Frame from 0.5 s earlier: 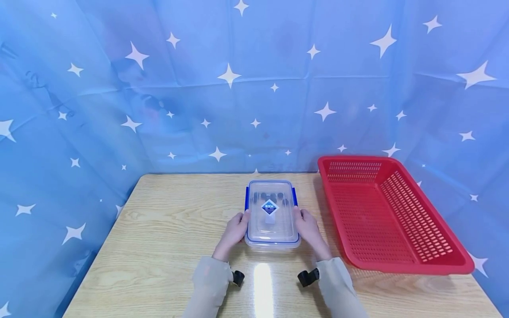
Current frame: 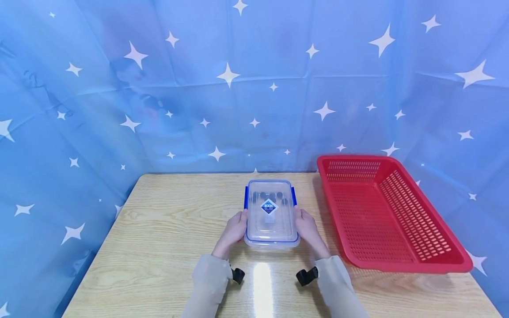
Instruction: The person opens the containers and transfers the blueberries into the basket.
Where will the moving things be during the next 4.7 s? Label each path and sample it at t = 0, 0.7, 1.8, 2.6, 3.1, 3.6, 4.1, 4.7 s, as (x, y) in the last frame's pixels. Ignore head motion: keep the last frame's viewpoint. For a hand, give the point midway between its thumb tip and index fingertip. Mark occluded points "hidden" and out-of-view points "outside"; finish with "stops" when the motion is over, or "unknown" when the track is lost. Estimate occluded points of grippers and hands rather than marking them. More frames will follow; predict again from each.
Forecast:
clear plastic lid with blue rim: (270, 211) (270, 211) (270, 211) (270, 212) (271, 212) (271, 210) (269, 208) (261, 208)
left hand: (255, 215) (249, 218) (251, 222) (255, 216) (256, 215) (256, 213) (253, 212) (243, 212)
right hand: (302, 212) (303, 211) (302, 223) (301, 214) (301, 214) (301, 213) (301, 211) (291, 211)

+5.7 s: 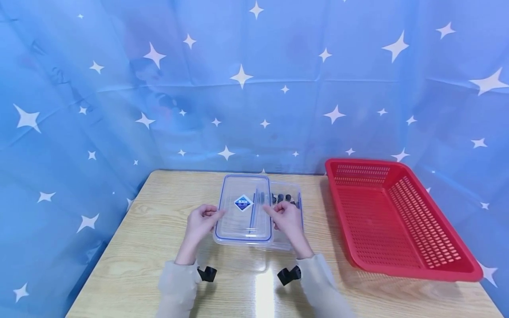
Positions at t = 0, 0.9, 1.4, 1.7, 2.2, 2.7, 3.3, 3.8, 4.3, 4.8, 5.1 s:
clear plastic lid with blue rim: (244, 208) (223, 210) (210, 213) (202, 216) (195, 226) (196, 232) (197, 236) stops
left hand: (227, 211) (204, 215) (190, 217) (182, 220) (174, 228) (177, 236) (180, 239) (180, 241) (180, 234) (192, 221) (204, 215)
right hand: (275, 210) (254, 212) (241, 215) (232, 219) (223, 230) (223, 236) (223, 243) (224, 243) (224, 236) (230, 221) (242, 205)

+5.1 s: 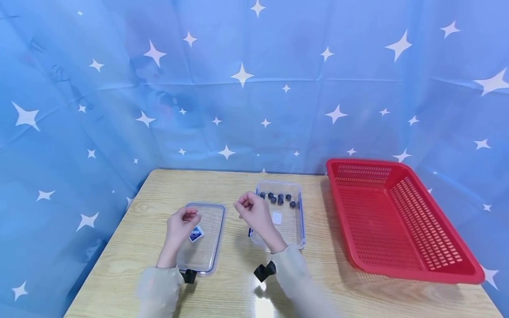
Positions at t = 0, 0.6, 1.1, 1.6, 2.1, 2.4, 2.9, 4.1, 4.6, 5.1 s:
blueberry: (261, 200) (261, 200) (261, 200) (261, 200) (261, 200) (261, 200) (262, 201) (263, 195) (267, 188) (276, 177)
left hand: (204, 214) (236, 208) (258, 210) (262, 214) (261, 215) stops
right hand: (242, 205) (262, 188) (267, 186) (266, 191) (267, 194) (267, 196) (267, 200) (269, 194) (273, 186) (283, 177)

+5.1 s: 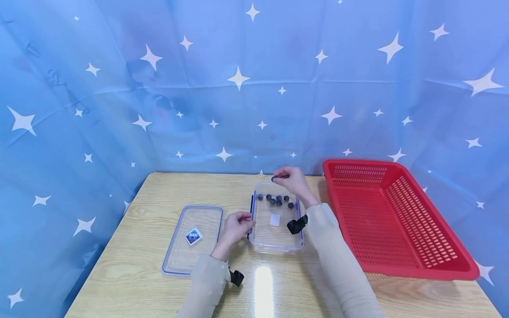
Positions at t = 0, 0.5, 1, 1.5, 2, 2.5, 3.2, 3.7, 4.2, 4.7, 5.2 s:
blueberry: (274, 178) (286, 170) (302, 166) (319, 165) (337, 166) (351, 171) (360, 185) (341, 202) hidden hidden hidden
right hand: (280, 178) (294, 169) (311, 165) (328, 164) (345, 165) (362, 171) (370, 184) (368, 181) (359, 170) (346, 165) (328, 163)

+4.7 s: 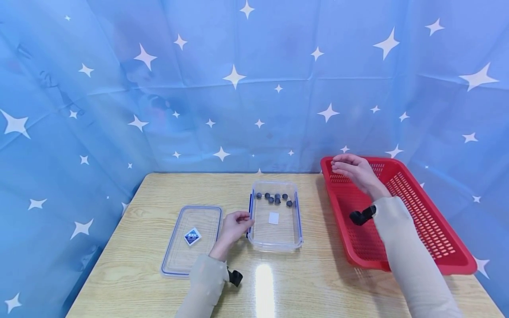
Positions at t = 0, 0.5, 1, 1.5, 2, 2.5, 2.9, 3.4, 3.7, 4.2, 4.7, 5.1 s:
right hand: (343, 162) (326, 161) (305, 162) (280, 173) (270, 182) (266, 189) (266, 189) (266, 192) (265, 194) (265, 194) (264, 200) (264, 203)

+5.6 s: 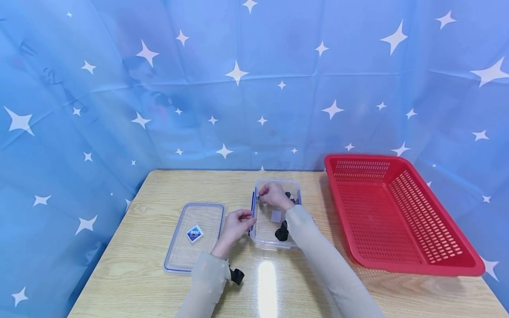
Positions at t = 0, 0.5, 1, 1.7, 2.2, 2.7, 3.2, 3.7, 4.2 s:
blueberry: (260, 197) (262, 192) (267, 184) (281, 170) (295, 165) (311, 164) (329, 165) (347, 169) (357, 180)
right hand: (266, 198) (269, 192) (273, 184) (287, 171) (303, 165) (319, 164) (335, 165) (355, 169) (364, 182)

